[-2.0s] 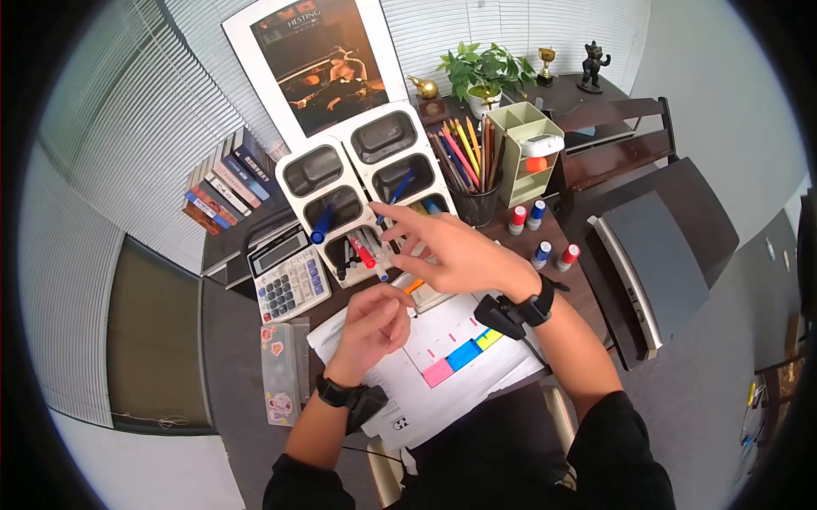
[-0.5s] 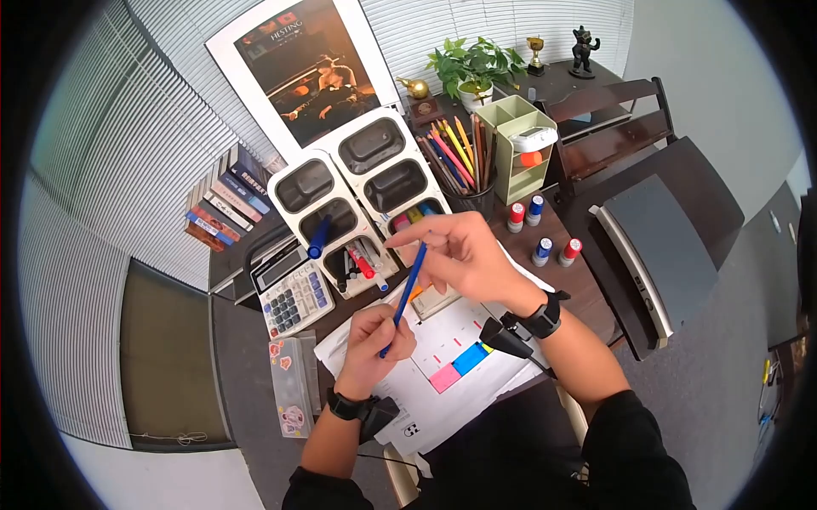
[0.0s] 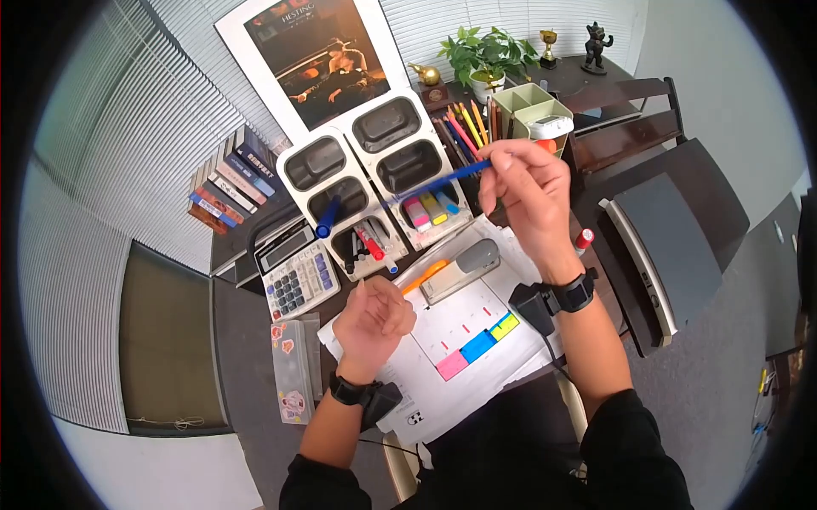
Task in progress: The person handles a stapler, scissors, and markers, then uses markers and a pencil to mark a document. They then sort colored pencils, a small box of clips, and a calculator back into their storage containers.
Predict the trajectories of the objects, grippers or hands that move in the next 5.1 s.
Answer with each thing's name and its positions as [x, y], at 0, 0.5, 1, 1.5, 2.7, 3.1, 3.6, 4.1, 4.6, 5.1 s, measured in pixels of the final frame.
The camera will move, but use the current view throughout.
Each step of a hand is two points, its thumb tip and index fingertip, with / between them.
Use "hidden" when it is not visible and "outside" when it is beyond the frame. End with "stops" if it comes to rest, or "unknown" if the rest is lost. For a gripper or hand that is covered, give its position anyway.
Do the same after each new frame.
blue pen: [438, 182] [413, 178] [407, 179] [397, 178] [398, 187] stops
dark gray pen: hidden hidden hidden hidden [425, 168] [405, 189] stops
left hand: [355, 280]/[395, 303] [361, 285]/[398, 307] stops
right hand: [490, 163]/[474, 157] [447, 214]/[425, 181] [449, 222]/[422, 194] [439, 233]/[415, 194] [462, 196]/[454, 182] [455, 219]/[425, 183] [495, 162]/[490, 140] [509, 151]/[515, 146] [492, 171]/[488, 151] [500, 166]/[489, 145]

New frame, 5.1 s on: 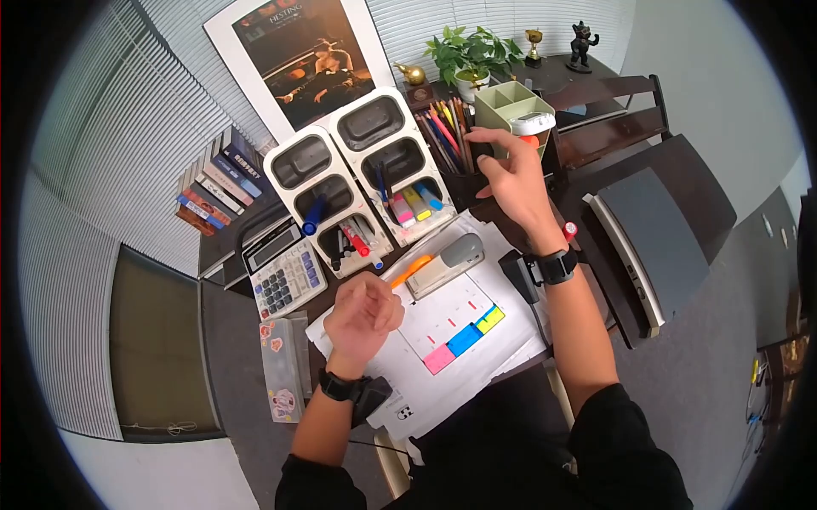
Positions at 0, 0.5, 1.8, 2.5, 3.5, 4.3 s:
brown pencil: hidden hidden [457, 149] [425, 225] [502, 300] [512, 299]
bunch of colored pencils: [447, 135] [451, 134] [473, 125] stops
left hand: [352, 284]/[384, 299] [349, 286]/[383, 299] [359, 282]/[388, 298] [369, 287]/[394, 267] [411, 309]/[432, 316] [423, 299]/[427, 313]
right hand: [482, 161]/[471, 141] [478, 160]/[479, 135] [469, 114]/[481, 114] [472, 188]/[472, 182] [493, 298]/[494, 285] [497, 302]/[501, 294]

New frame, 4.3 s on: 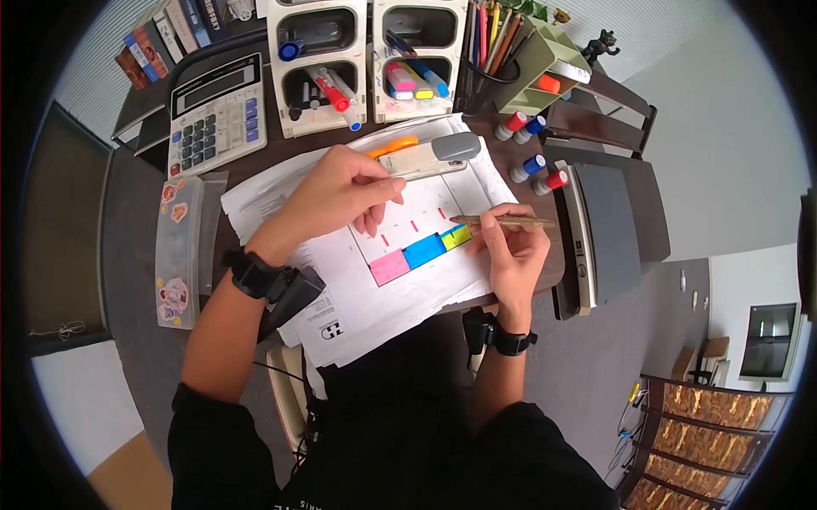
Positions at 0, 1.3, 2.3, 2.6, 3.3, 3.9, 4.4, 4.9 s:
brown pencil: [500, 221] [499, 202] [489, 207] [489, 206] [497, 205] [496, 207] stops
right hand: [483, 219]/[488, 212] [475, 202]/[478, 195] [466, 208]/[468, 203] [466, 206]/[468, 203] [474, 202]/[476, 203] [474, 205]/[474, 207] [476, 210]/[477, 214] [476, 210]/[475, 214]

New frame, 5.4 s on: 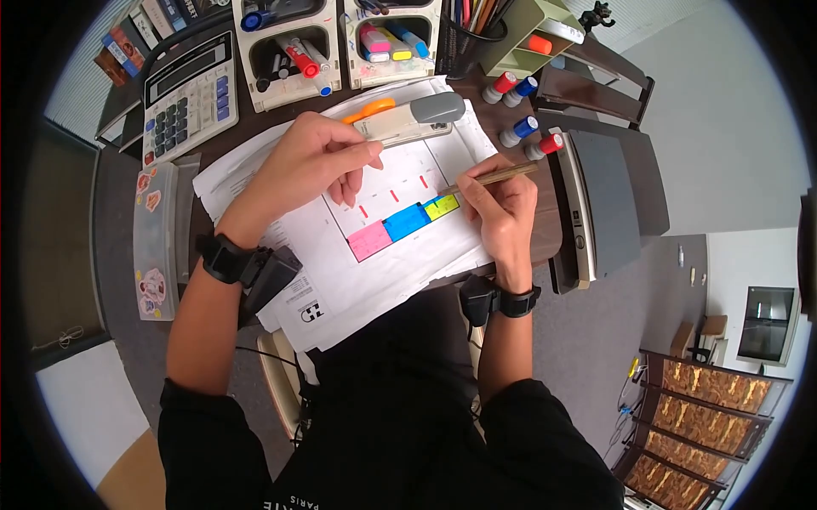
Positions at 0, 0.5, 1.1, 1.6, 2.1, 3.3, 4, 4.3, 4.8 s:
brown pencil: [489, 178] [498, 178] [463, 237] [348, 37] hidden hidden hidden hidden hidden
bunch of colored pencils: [474, 15] [474, 15] [474, 15] [474, 15] [474, 15] [474, 15] [474, 15] [474, 15] outside
left hand: [378, 146]/[374, 172] [390, 160]/[396, 165] [407, 214]/[434, 198] [328, 84]/[330, 86] outside/[300, 6] [291, 84]/[324, 121] stops
right hand: [463, 178]/[463, 181] [475, 178]/[482, 169] [447, 235]/[448, 218] [460, 228]/[465, 224] [461, 235]/[466, 231] [538, 194]/[517, 163] [539, 10]/[537, 6] [505, 8]/outside outside

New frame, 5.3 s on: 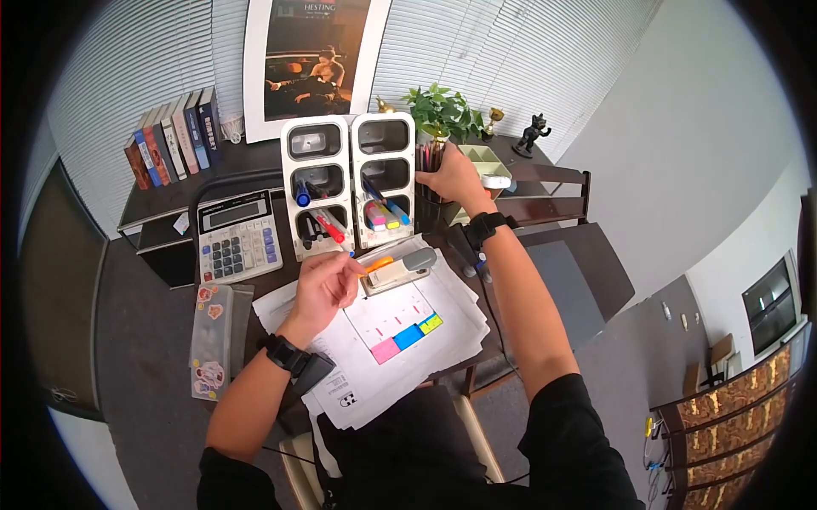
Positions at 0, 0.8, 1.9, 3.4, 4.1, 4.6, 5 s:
dark green pencil: hidden hidden hidden hidden [485, 173] [530, 322] [511, 302]
bunch of colored pencils: [429, 158] [440, 166] [439, 172] [439, 158] [437, 178] stops
right hand: [416, 175]/[445, 152] [431, 178]/[442, 170] [447, 162]/[468, 135] [427, 189]/[433, 187] [512, 172]/[505, 172] [541, 306]/[540, 284] [498, 301]/[492, 286]

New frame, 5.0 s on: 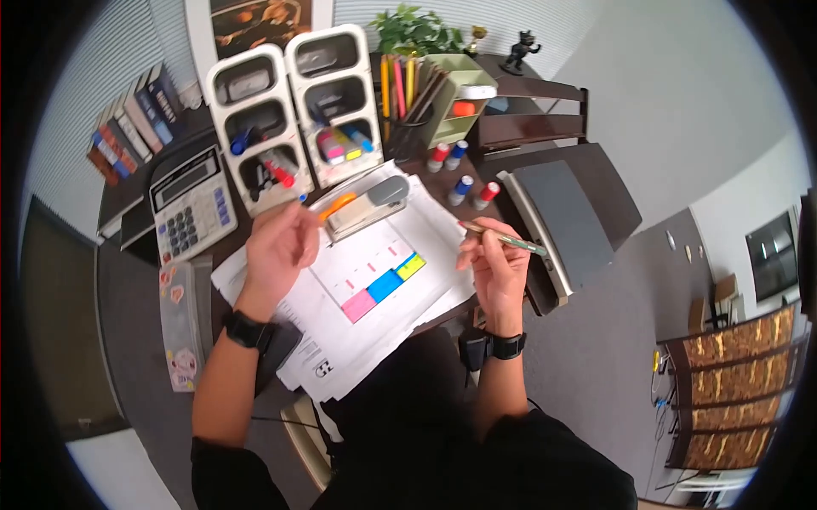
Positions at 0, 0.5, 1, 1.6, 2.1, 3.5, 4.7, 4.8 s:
dark green pencil: [504, 238] [444, 222] [433, 230] [430, 233] [432, 233] stops
right hand: [488, 238]/[479, 219] [416, 234]/[418, 235] [408, 239]/[411, 233] [406, 241]/[409, 235] [409, 239]/[411, 235] [411, 238]/[411, 235] stops

